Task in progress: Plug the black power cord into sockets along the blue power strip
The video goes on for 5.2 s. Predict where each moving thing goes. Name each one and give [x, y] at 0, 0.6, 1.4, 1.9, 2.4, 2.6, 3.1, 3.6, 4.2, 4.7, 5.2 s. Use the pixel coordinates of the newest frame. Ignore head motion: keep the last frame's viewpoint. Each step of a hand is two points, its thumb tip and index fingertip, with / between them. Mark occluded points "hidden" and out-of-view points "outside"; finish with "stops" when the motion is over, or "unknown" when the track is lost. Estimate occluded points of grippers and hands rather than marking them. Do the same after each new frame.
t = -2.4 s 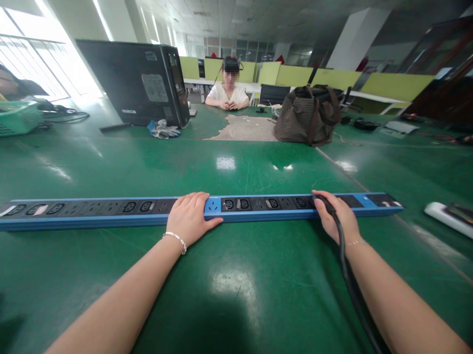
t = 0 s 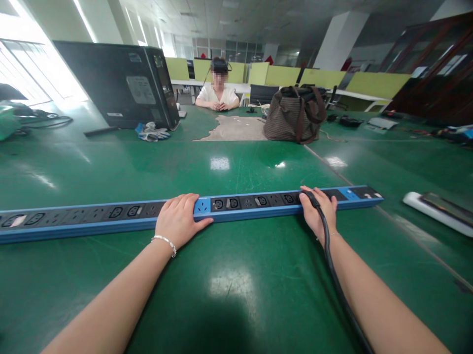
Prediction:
black power cord: [328, 256] [380, 256] [373, 255] [370, 254] [370, 256] [369, 258] [363, 256] [361, 255] [370, 254] [378, 254] [377, 254]
right hand: [301, 196]/[299, 190] [365, 189]/[354, 181] unknown

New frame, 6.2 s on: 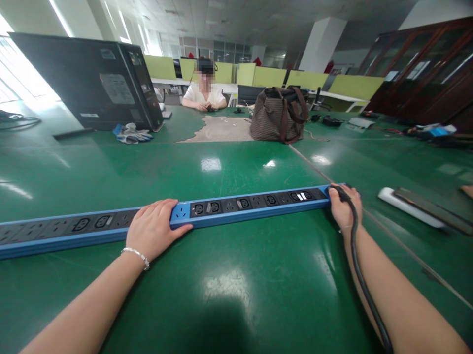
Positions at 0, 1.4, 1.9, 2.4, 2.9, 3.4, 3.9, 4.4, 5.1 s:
black power cord: [354, 252] [351, 249] [349, 251] [347, 255] [348, 254] [344, 253] [346, 251] [366, 250] [320, 251]
right hand: [331, 191]/[328, 187] [326, 187]/[323, 187] [324, 188]/[321, 186] [319, 192]/[317, 187] [320, 192]/[318, 187] [321, 193]/[318, 187] [323, 191]/[317, 188] [348, 187]/[334, 182] [290, 193]/[289, 185]

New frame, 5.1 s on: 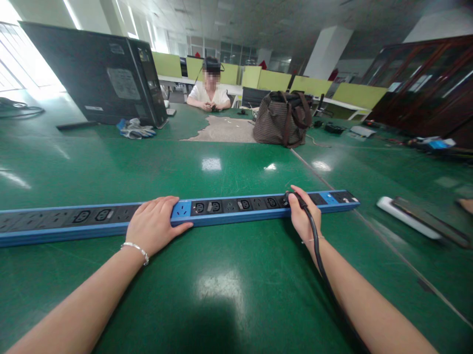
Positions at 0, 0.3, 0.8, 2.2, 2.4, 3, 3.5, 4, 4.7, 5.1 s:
black power cord: [318, 256] [310, 257] [311, 260] [310, 264] [308, 264] [352, 262] [272, 266] [252, 263] [250, 264] [245, 264]
right hand: [291, 196]/[290, 188] [285, 198]/[283, 191] [284, 201]/[285, 192] [284, 199]/[284, 192] [285, 200]/[284, 192] [327, 196]/[314, 186] [245, 200]/[245, 190] [231, 199]/[233, 193] [229, 199]/[230, 193] [227, 200]/[229, 193]

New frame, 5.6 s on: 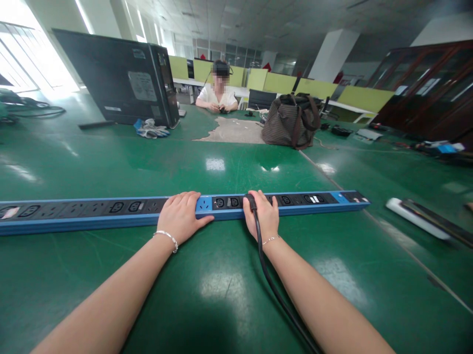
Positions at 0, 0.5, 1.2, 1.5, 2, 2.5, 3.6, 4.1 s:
right hand: [246, 200]/[248, 193] [249, 206]/[245, 194] [249, 205]/[244, 195] [249, 206]/[244, 195] [249, 206]/[243, 195] [249, 206]/[246, 193] [249, 204]/[245, 196] [246, 196]/[246, 184]

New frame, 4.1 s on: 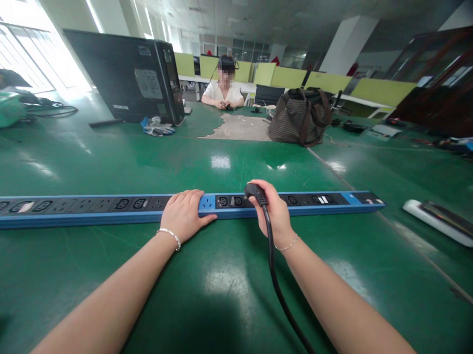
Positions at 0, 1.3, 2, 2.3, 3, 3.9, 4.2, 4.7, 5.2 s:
black power cord: [271, 254] [214, 262] [214, 262] [213, 262] [211, 264] [208, 262] [172, 258] [132, 271] [132, 274]
left hand: [215, 215]/[205, 194] [207, 209]/[202, 189] [210, 213]/[209, 189] [212, 209]/[213, 193] [206, 204]/[213, 195] [210, 204]/[210, 191] [175, 189]/[170, 176] [153, 198]/[153, 187] [156, 201]/[155, 190]
right hand: [251, 196]/[250, 183] [211, 202]/[205, 195] [211, 205]/[205, 196] [225, 216]/[223, 191] [228, 217]/[226, 195] unknown

